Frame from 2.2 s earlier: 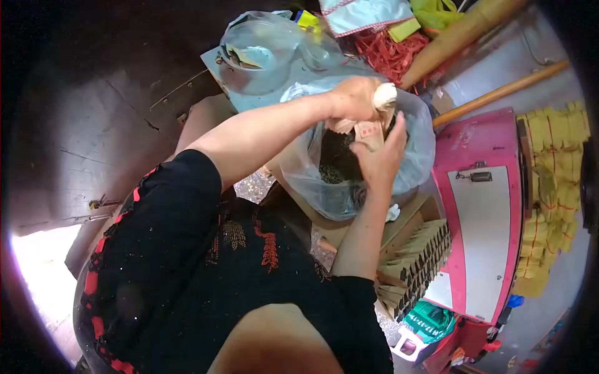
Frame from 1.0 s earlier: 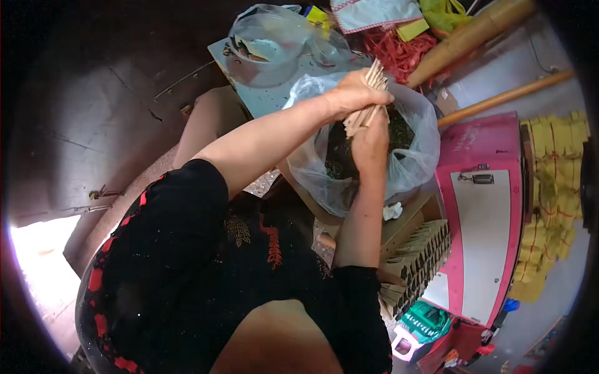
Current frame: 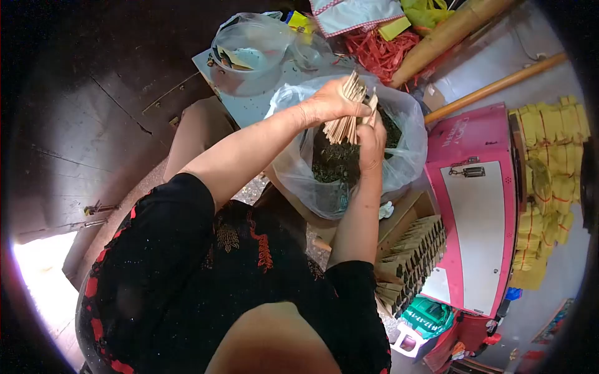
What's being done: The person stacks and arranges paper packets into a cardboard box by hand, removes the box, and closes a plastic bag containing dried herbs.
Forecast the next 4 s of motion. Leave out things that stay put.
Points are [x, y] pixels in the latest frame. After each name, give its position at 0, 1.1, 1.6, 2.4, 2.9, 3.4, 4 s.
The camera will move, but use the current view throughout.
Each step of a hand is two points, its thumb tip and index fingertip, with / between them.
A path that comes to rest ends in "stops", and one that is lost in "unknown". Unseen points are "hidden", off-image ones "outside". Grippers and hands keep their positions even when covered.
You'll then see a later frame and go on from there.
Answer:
large bundle of brown paper packets: [347, 109] [338, 99] [344, 108] [347, 114] [346, 114] [345, 114] [347, 126]
small stack of brown paper packets: hidden hidden [396, 275] [396, 275] [398, 277] [391, 280] [398, 157]
left hand: [371, 114]/[367, 92] [352, 95]/[355, 85] [357, 102]/[360, 91] [360, 110]/[364, 99] [360, 109]/[363, 98] [359, 109]/[362, 97] [364, 138]/[368, 116]
right hand: [363, 125]/[363, 106] [405, 212]/[412, 204] [404, 273]/[406, 272] [400, 280]/[402, 280] [405, 280]/[413, 272] [403, 276]/[405, 274] [412, 168]/[414, 162]

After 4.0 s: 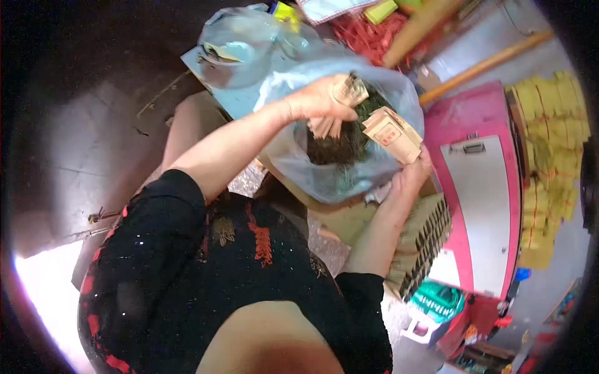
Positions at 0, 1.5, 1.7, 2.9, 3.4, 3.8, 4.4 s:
large bundle of brown paper packets: [338, 107] [367, 83] [346, 70] [327, 84] [338, 92] stops
small stack of brown paper packets: [393, 135] hidden [375, 90] hidden hidden hidden hidden
left hand: [355, 116]/[358, 95] [372, 93]/[368, 79] [362, 83]/[356, 59] [346, 80]/[348, 67] [355, 93]/[356, 80] stops
right hand: [409, 145]/[410, 140] [373, 97]/[395, 87] [366, 88]/[388, 74] [405, 154]/[418, 143] [416, 239]/[428, 234] [419, 240]/[427, 232] [421, 242]/[422, 238]

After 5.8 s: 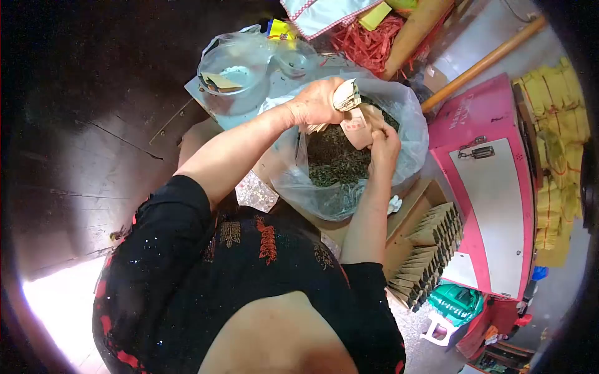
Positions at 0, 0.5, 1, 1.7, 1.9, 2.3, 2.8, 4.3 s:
large bundle of brown paper packets: [335, 105] [342, 110] [324, 95] [343, 105] [351, 115] [352, 125] [333, 108] [348, 120]
left hand: [348, 117]/[347, 95] [352, 123]/[355, 102] [335, 107]/[338, 86] [363, 112]/[360, 95] [371, 122]/[372, 105] [365, 129]/[370, 114] [348, 106]/[344, 93] [362, 119]/[361, 100]
right hand: [373, 130]/[375, 123] [358, 120]/[370, 95] [369, 111]/[370, 105] [391, 97]/[393, 92] [378, 93]/[378, 87] [368, 96]/[371, 77] [441, 187]/[450, 180] [439, 232]/[442, 228]

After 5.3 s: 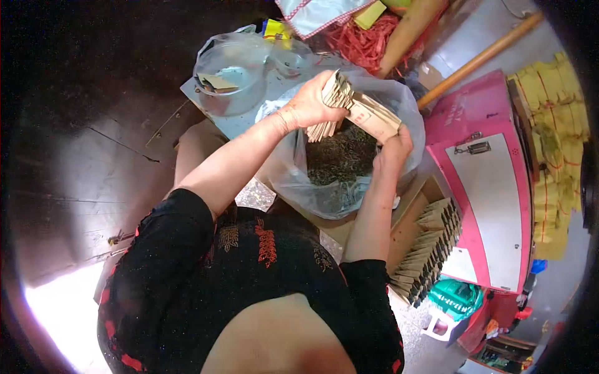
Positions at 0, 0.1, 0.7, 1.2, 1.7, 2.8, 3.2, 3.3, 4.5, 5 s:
large bundle of brown paper packets: [329, 105] [325, 105] [342, 101] [356, 99] [357, 107] [342, 114] [338, 110] [338, 110] [331, 115] [325, 104]
small stack of brown paper packets: [374, 118] [367, 118] [368, 127] [370, 129] [392, 112] hidden hidden hidden hidden hidden
small stack of brown paper packets: hidden hidden hidden hidden hidden [443, 219] [437, 214] [437, 214] [377, 120] [356, 121]
left hand: [345, 116]/[344, 89] [340, 114]/[341, 88] [354, 114]/[354, 94] [369, 114]/[367, 80] [366, 116]/[371, 85] [359, 106]/[358, 97] [354, 104]/[353, 91] [354, 103]/[353, 91] [344, 119]/[351, 91] [342, 108]/[340, 84]
right hand: [385, 125]/[387, 116] [381, 120]/[381, 110] [388, 135]/[390, 119] [367, 114]/[372, 104] [402, 100]/[395, 89] [419, 152]/[429, 145] [448, 213]/[452, 206] [447, 213]/[451, 207] [394, 124]/[391, 119] [373, 124]/[371, 113]

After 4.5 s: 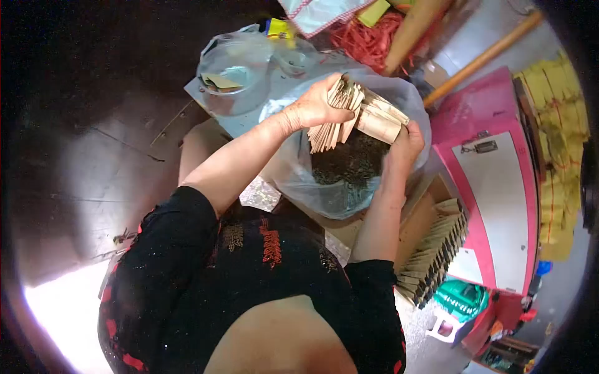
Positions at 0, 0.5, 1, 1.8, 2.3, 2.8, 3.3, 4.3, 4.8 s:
large bundle of brown paper packets: [336, 113] [330, 102] [351, 108] [341, 99] [346, 115] [353, 117] [346, 113] [340, 99] [342, 99]
small stack of brown paper packets: [382, 118] [361, 119] [345, 138] [404, 105] [363, 115] hidden hidden hidden hidden
small stack of brown paper packets: [448, 207] [448, 207] [448, 207] [448, 207] [448, 207] [448, 207] [446, 205] [361, 109] [384, 108]
left hand: [349, 117]/[356, 89] [347, 106]/[344, 81] [358, 124]/[360, 92] [352, 109]/[354, 72] [364, 114]/[369, 90] [372, 107]/[375, 88] [360, 107]/[363, 84] [360, 104]/[350, 75] [358, 106]/[360, 77]
right hand: [399, 122]/[397, 117] [379, 123]/[377, 111] [345, 115]/[354, 98] [422, 100]/[420, 93] [376, 88]/[368, 83] [381, 94]/[388, 85] [456, 205]/[458, 204] [361, 120]/[366, 113] [386, 107]/[389, 97]

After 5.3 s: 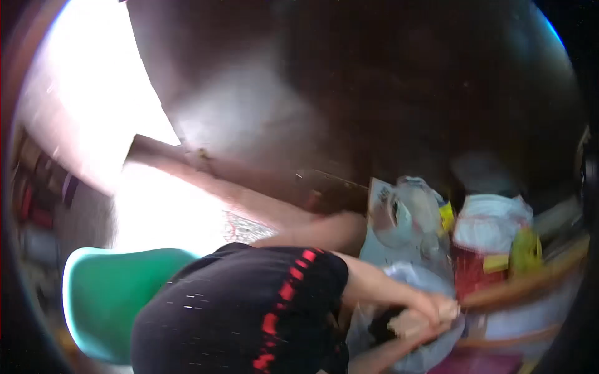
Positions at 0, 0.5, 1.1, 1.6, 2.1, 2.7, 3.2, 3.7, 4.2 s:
large bundle of brown paper packets: [424, 317] hidden hidden [440, 246] [422, 211] [396, 193] [410, 199] stops
left hand: [440, 326]/[447, 319] [449, 282]/[454, 277] [436, 269]/[437, 270] [453, 245]/[455, 249] [426, 206]/[428, 217] [401, 183]/[405, 192] [386, 173]/[391, 183] [385, 205]/[389, 187] [373, 258]/[386, 244]
right hand: [430, 278]/[438, 270] [400, 237]/[410, 227] [406, 249]/[424, 242] [419, 260]/[448, 252] [432, 222]/[434, 207] [399, 193]/[412, 190] [411, 196]/[425, 187] [438, 232]/[450, 218] [346, 236]/[346, 229]

